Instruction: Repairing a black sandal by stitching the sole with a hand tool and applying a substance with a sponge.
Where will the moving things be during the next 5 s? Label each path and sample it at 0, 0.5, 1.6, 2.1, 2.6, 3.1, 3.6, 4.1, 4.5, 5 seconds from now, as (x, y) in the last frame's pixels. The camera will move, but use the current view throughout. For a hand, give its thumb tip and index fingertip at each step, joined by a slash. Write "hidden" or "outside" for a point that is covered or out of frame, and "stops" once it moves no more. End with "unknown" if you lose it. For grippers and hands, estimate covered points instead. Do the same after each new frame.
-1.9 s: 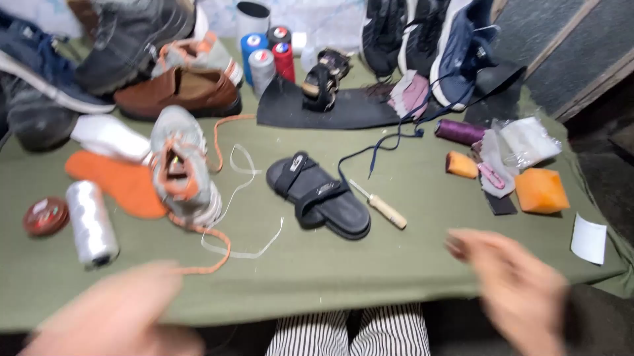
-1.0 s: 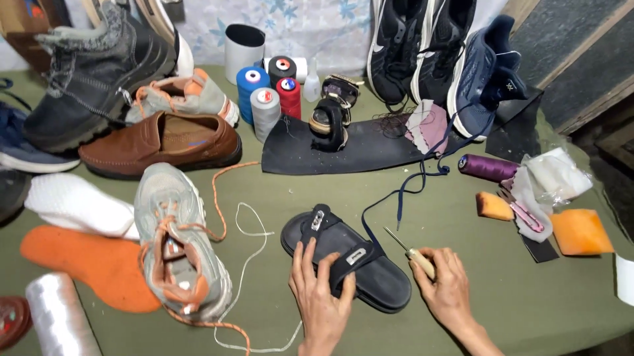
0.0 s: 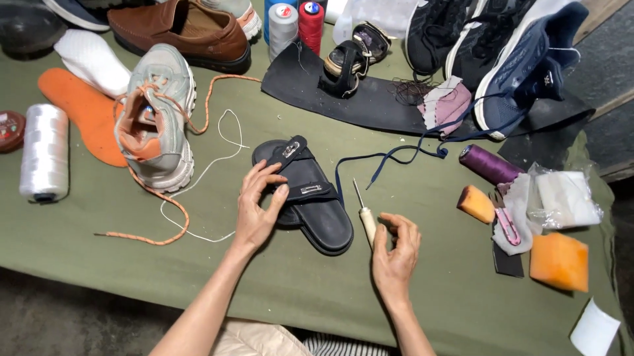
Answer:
black two-strap sandal: (303, 196) (303, 196) (309, 191) (295, 161) (291, 166) (290, 179) stops
wooden-handled stitching awl: (367, 218) (367, 218) (367, 170) (378, 200) (358, 191) (344, 182) (340, 182) (335, 185) stops
left hand: (284, 188)/(286, 184) (293, 190)/(289, 184) (286, 150)/(281, 133) (247, 164)/(240, 147) (308, 163)/(298, 136) (312, 164)/(306, 154) (310, 166)/(310, 156) (311, 161)/(309, 152) stops
right hand: (384, 229)/(381, 219) (358, 232)/(364, 227) (358, 172)/(357, 164) (363, 206)/(361, 204) (347, 201)/(350, 183) (339, 183)/(340, 172) (337, 181)/(339, 173) (335, 183)/(341, 188) (336, 185)/(340, 182) (345, 201)/(340, 175)

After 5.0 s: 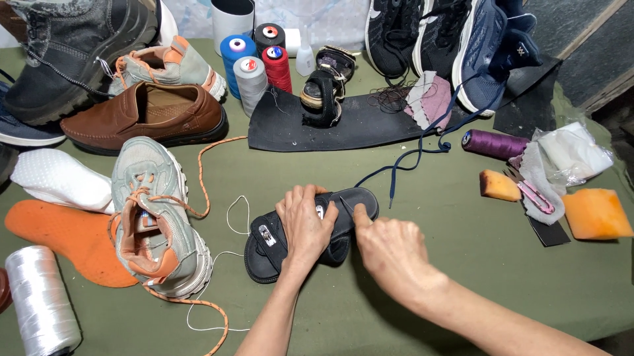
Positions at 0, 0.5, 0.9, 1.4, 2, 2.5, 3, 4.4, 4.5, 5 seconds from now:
black two-strap sandal: (311, 231) (312, 232) (312, 233) (312, 233) (312, 233) (310, 235) (314, 232) (323, 241) (324, 239) (318, 237)
wooden-handled stitching awl: (357, 220) (354, 220) (356, 217) (362, 224) (359, 215) (364, 205) (375, 222) (386, 262) stops
left hand: (332, 203)/(324, 195) (332, 204)/(326, 196) (333, 208)/(326, 198) (333, 206)/(326, 199) (333, 206)/(326, 199) (334, 208)/(326, 201) (271, 224)/(258, 207) (342, 249)/(332, 214) (316, 244)/(320, 217) (296, 246)/(301, 228)
right hand: (383, 234)/(366, 208) (379, 240)/(360, 205) (365, 218)/(366, 211) (377, 246)/(362, 210) (357, 221)/(364, 212) (364, 209)/(366, 208) (377, 230)/(368, 216) (386, 275)/(385, 249) stops

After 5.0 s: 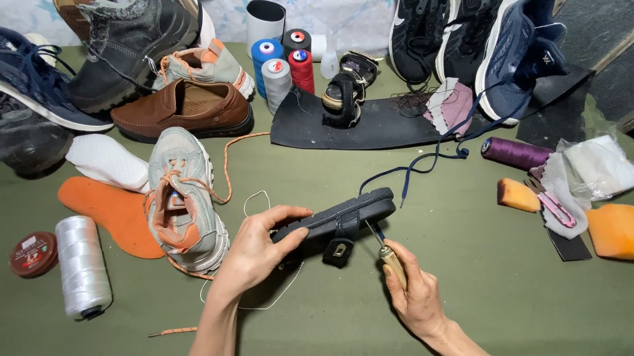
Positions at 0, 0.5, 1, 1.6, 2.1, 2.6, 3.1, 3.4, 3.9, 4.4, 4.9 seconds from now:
black two-strap sandal: (325, 225) (328, 227) (325, 228) (315, 216) (310, 223) (309, 225) (313, 227) (314, 227) (313, 227) (309, 219) (314, 238)
wooden-handled stitching awl: (389, 257) (389, 259) (390, 258) (378, 215) (361, 204) (360, 203) (381, 206) (369, 209) (358, 204) (365, 218) (389, 251)
left hand: (304, 231)/(311, 217) (302, 229)/(308, 224) (358, 237)/(342, 204) (337, 206)/(337, 183) (330, 199)/(329, 190) (331, 197)/(328, 192) (329, 198)/(325, 193) (329, 196)/(326, 192) (328, 196)/(326, 192) (322, 192)/(320, 188) (331, 202)/(330, 196)
right hand: (390, 270)/(391, 245) (388, 272)/(391, 248) (390, 270)/(393, 246) (378, 228)/(373, 212) (373, 207)/(367, 198) (367, 206)/(369, 203) (387, 211)/(394, 208) (371, 214)/(378, 211) (363, 205)/(370, 202) (365, 233)/(373, 214) (391, 265)/(390, 249)

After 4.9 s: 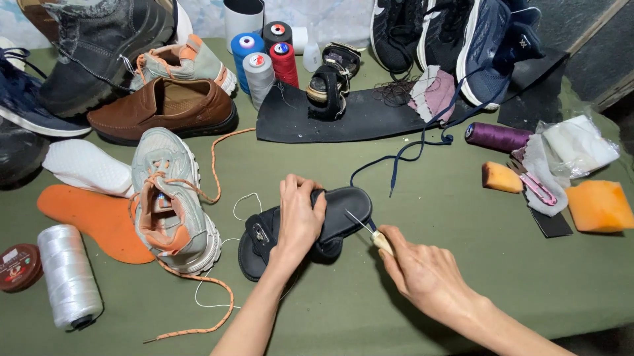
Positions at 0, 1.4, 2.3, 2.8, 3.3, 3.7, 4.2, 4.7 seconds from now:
black two-strap sandal: (306, 231) (327, 230) (324, 232) (327, 238) (325, 238) (325, 229) (323, 214) (314, 217)
wooden-handled stitching awl: (380, 239) (381, 193) (381, 196) (384, 204) (381, 201) (382, 197) (383, 190) (372, 180)
left hand: (321, 195)/(320, 189) (357, 243)/(365, 231) (340, 256)/(339, 245) (354, 239)/(360, 249) (354, 238)/(359, 247) (362, 245)/(359, 237) (340, 191)/(344, 196) (313, 197)/(311, 168)
right hand: (383, 252)/(382, 237) (370, 208)/(375, 200) (370, 210)/(373, 198) (373, 215)/(374, 201) (372, 212)/(375, 200) (370, 206)/(374, 197) (370, 205)/(370, 181) (362, 194)/(362, 179)

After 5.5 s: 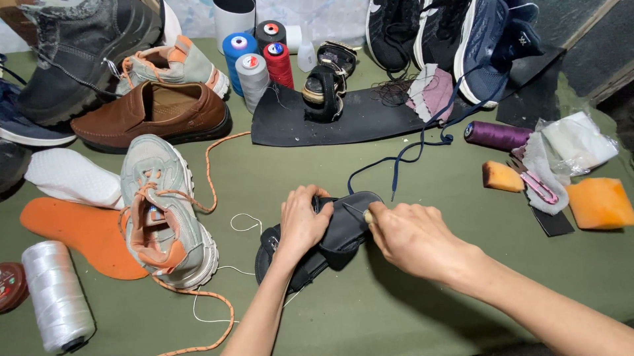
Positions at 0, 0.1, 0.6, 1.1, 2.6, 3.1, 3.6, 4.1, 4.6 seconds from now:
wooden-handled stitching awl: (369, 216) (365, 214) (361, 212) (359, 211) (362, 216) (364, 217) (358, 217) stops
right hand: (376, 225)/(378, 220) (372, 222)/(377, 221) (371, 211)/(378, 221) (368, 209)/(374, 216) (393, 229)/(379, 222) (359, 217)/(376, 230) (356, 211)/(358, 233) (355, 215)/(369, 235) (355, 227)/(370, 229)

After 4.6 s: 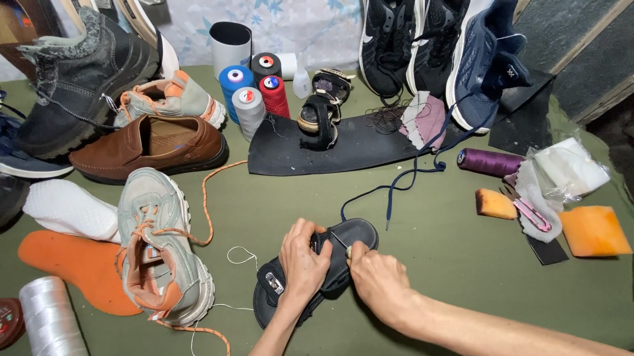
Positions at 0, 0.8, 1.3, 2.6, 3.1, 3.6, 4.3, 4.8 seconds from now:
black two-strap sandal: (315, 270) (314, 276) (330, 314) (319, 306) (313, 297) (307, 290) (307, 287) (308, 283)
wooden-handled stitching awl: (351, 252) (355, 260) (376, 314) (367, 297) (360, 285) (348, 265) (343, 257) (342, 255)
left hand: (323, 244)/(321, 238) (329, 249)/(323, 245) (359, 308)/(355, 307) (345, 280)/(337, 274) (335, 273)/(328, 264) (326, 265)/(320, 256) (321, 254)/(320, 242) (322, 253)/(321, 242)
right hand: (350, 259)/(365, 261) (349, 269)/(367, 270) (371, 324)/(378, 313) (360, 306)/(370, 309) (351, 288)/(365, 310) (342, 261)/(353, 280) (358, 275)/(362, 266) (341, 255)/(349, 273)

